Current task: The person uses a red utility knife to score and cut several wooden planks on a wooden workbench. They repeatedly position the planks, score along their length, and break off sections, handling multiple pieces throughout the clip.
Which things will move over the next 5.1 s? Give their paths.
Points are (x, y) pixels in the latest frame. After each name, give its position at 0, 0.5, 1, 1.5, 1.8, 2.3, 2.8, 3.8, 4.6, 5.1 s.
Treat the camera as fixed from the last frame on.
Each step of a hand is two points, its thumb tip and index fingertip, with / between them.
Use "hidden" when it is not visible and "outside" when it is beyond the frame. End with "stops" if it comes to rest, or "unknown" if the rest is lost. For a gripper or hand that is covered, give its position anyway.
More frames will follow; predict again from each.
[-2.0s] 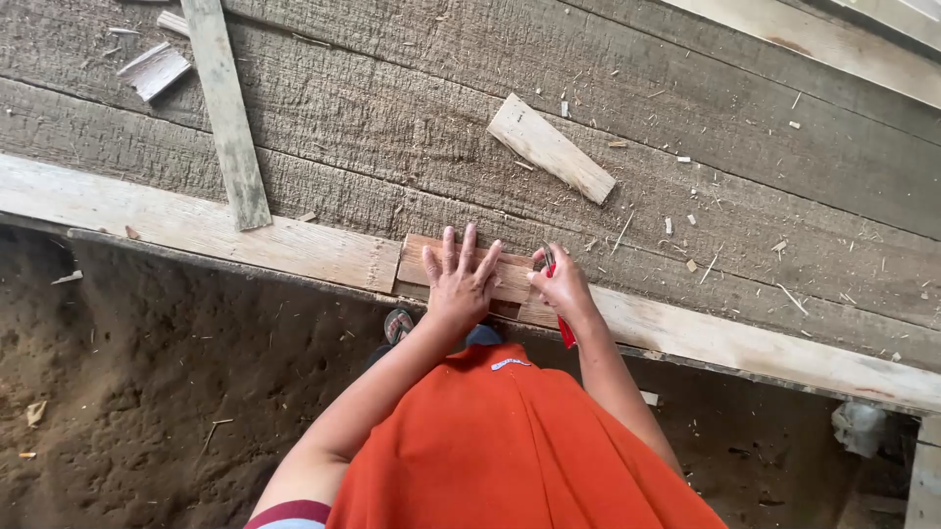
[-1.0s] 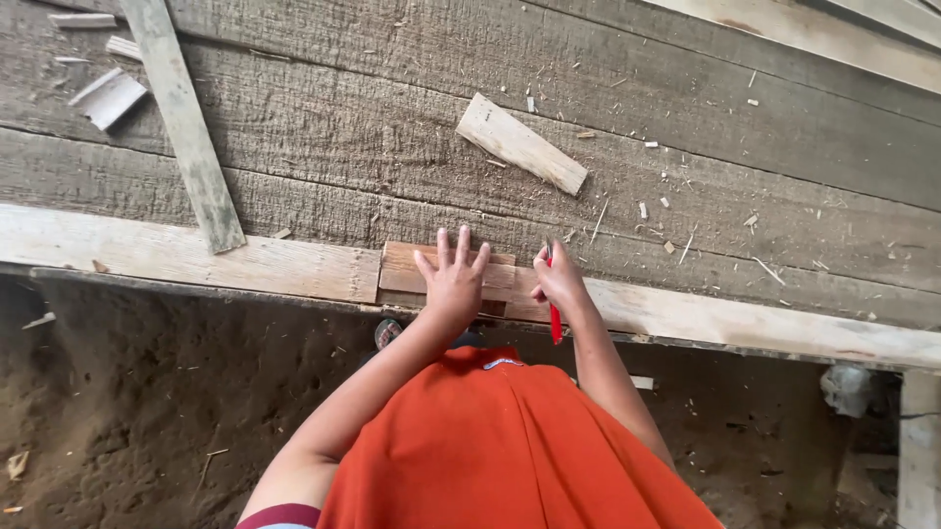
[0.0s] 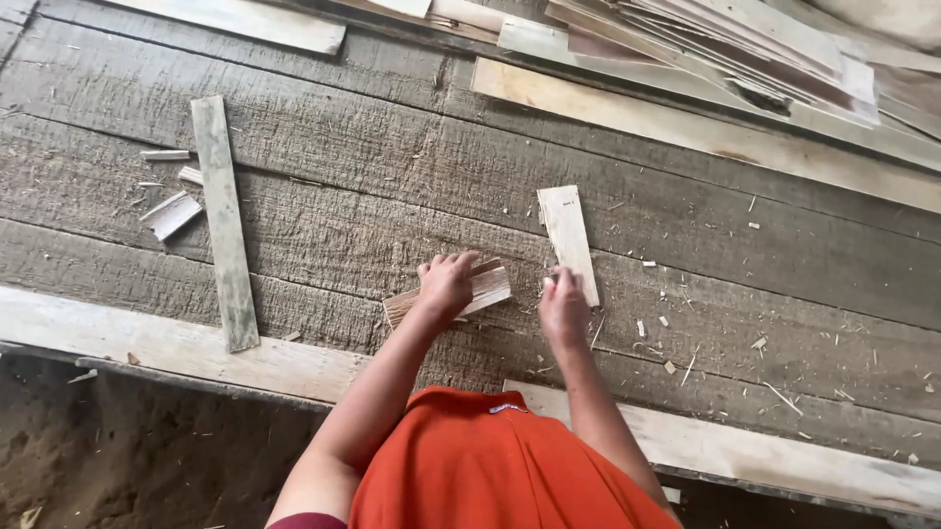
red utility knife: (450, 322) (407, 277) (234, 252) (336, 240) (450, 258) (529, 283) (530, 285) (502, 308) (503, 309) (520, 328)
short reddish-brown wood piece: (447, 294) (484, 296) (484, 296) (484, 296) (484, 296) (451, 256) (457, 262) stops
long grey-green wood strip: (225, 223) (225, 223) (201, 213) (300, 186) (434, 218) (521, 238) (521, 237) (504, 249) stops
left hand: (466, 278)/(477, 259) (375, 279)/(387, 264) (204, 260)/(198, 238) (279, 243)/(284, 218) (429, 308)/(425, 277) (457, 278)/(463, 230) (480, 277)/(493, 242) (496, 280)/(502, 244) stops
right hand: (548, 286)/(549, 273) (393, 279)/(397, 271) (221, 271)/(234, 243) (311, 249)/(342, 220) (423, 266)/(454, 245) (499, 293)/(529, 273) (505, 293)/(533, 273) (491, 312)/(517, 279) stops

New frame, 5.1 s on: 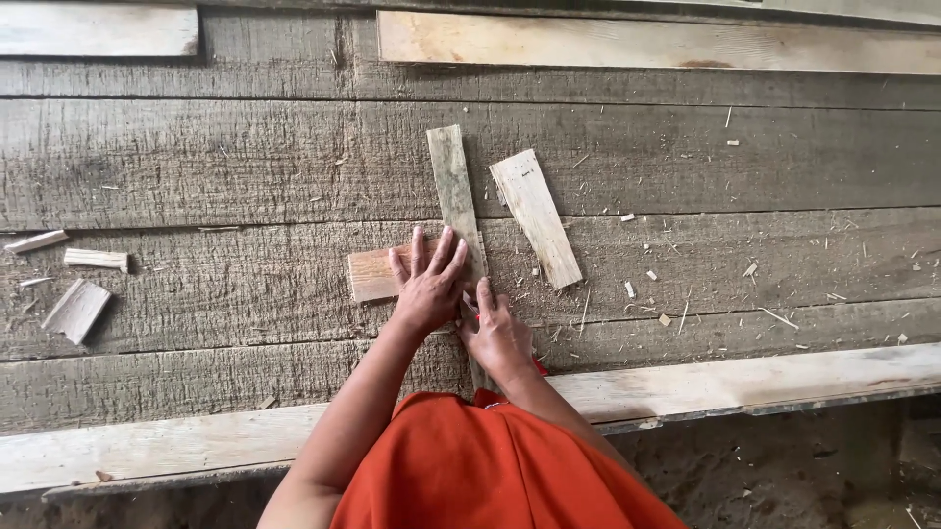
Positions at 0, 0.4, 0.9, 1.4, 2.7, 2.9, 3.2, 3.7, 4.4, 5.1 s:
red utility knife: (500, 332) (499, 329) (499, 329) (501, 330) (516, 297) (509, 298) (508, 296) (495, 293) (496, 303) (498, 301)
right hand: (467, 327)/(482, 280) (466, 327)/(480, 285) (467, 328)/(479, 286) (465, 328)/(480, 285) (508, 265)/(509, 265) (502, 267)/(504, 264) (498, 264)/(501, 259) (481, 263)/(487, 258) (478, 274)/(487, 260) (480, 314)/(489, 307)

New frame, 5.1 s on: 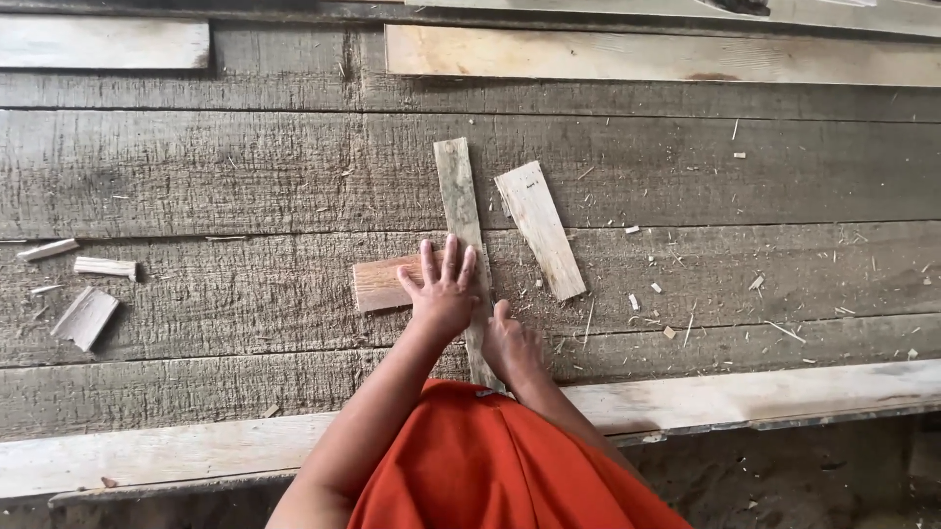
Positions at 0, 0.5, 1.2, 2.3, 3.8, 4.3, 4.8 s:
red utility knife: (504, 310) (505, 308) (507, 327) (500, 302) (509, 328) (507, 321) (513, 337)
right hand: (485, 324)/(495, 316) (493, 271)/(500, 265) (485, 291)/(499, 280) (484, 272)/(494, 259) (492, 292)/(501, 281) (482, 279)/(496, 261) (489, 304)/(501, 288)

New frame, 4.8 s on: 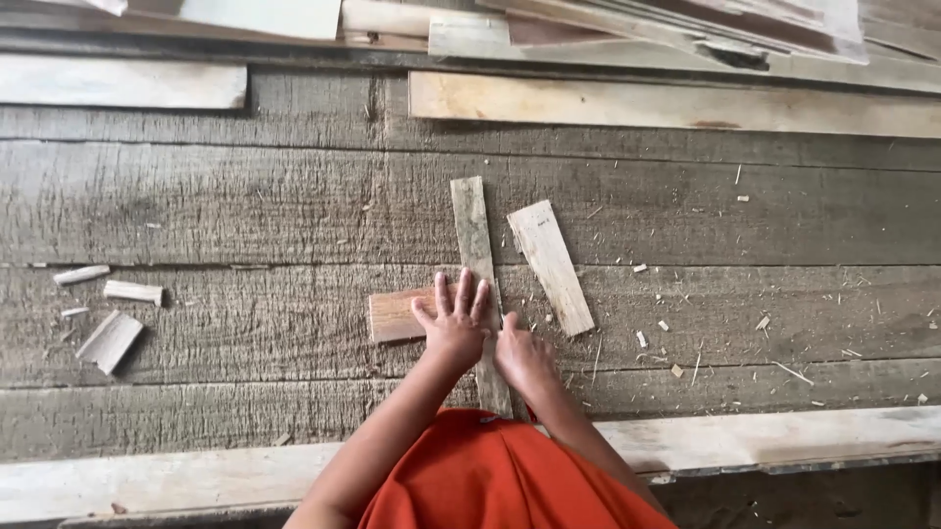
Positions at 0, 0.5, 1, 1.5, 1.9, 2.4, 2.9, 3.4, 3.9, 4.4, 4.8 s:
red utility knife: (524, 369) (530, 385) (513, 340) (517, 347) (515, 343) (514, 337) (515, 337) (516, 338) (522, 361) (517, 345) (539, 333)
right hand: (500, 335)/(512, 319) (502, 354)/(512, 352) (495, 303)/(501, 294) (496, 313)/(507, 301) (502, 342)/(511, 328) (495, 302)/(502, 294) (501, 329)/(507, 313) (500, 297)/(507, 287) (499, 319)/(509, 304) (499, 314)/(510, 302) (511, 347)/(521, 343)

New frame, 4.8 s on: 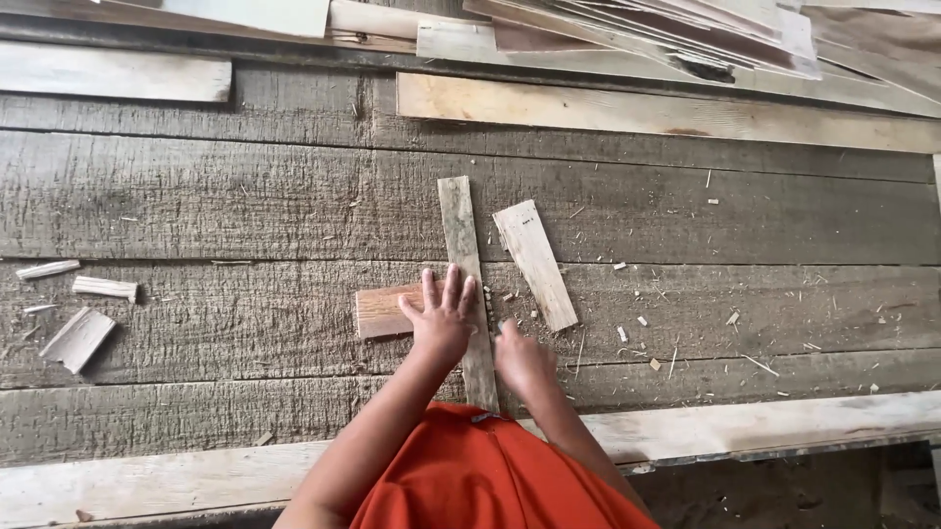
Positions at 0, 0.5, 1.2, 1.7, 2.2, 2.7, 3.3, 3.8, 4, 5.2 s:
red utility knife: (524, 326) (550, 306) stops
short reddish-brown wood piece: (419, 310) (415, 311) (452, 319) (451, 317) (468, 355) (466, 381) (424, 425) (408, 456) (412, 453) (417, 465)
long grey-green wood strip: (469, 294) (470, 292) (496, 272) stops
left hand: (473, 329)/(470, 283) (454, 334)/(444, 279) (432, 336)/(427, 276) (351, 300)/(391, 290) (420, 345)/(419, 323) (421, 363)/(406, 326) (379, 383)/(379, 372) (384, 431)/(389, 411) stops
right hand: (496, 343)/(505, 339) (469, 361)/(479, 317) (492, 311)/(502, 290) (506, 323)/(517, 301) (524, 341)/(536, 318) (521, 358)/(530, 329) (440, 415)/(426, 396) (425, 439)/(415, 424) (430, 439)/(425, 418) (455, 459)/(450, 434)

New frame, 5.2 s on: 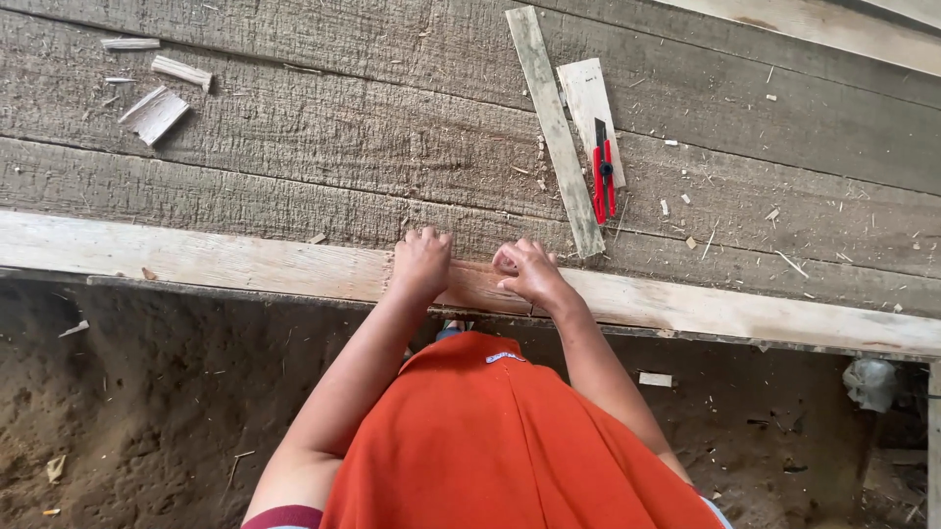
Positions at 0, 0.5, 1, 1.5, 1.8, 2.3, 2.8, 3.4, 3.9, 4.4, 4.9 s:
red utility knife: (603, 172) (603, 172) (603, 172) (603, 172) (603, 172) (600, 166) (612, 164) (527, 243) (513, 254) (499, 253) (499, 259)
left hand: (439, 264)/(440, 247) (447, 266)/(446, 258) (470, 287)/(481, 269) (485, 282)/(495, 272) (503, 277)/(503, 268) (587, 250)/(593, 206) (583, 234)/(596, 198) (479, 265)/(479, 250) (470, 273)/(468, 268) (472, 284)/(473, 286) (472, 285)/(474, 281)
right hand: (500, 291)/(498, 268) (500, 291)/(499, 269) (503, 292)/(503, 270) (514, 287)/(512, 283) (523, 274)/(521, 271) (597, 187)/(619, 176) (613, 180)/(624, 164) (525, 265)/(533, 248) (499, 274)/(513, 262) (498, 273)/(503, 263) (502, 283)/(502, 263)

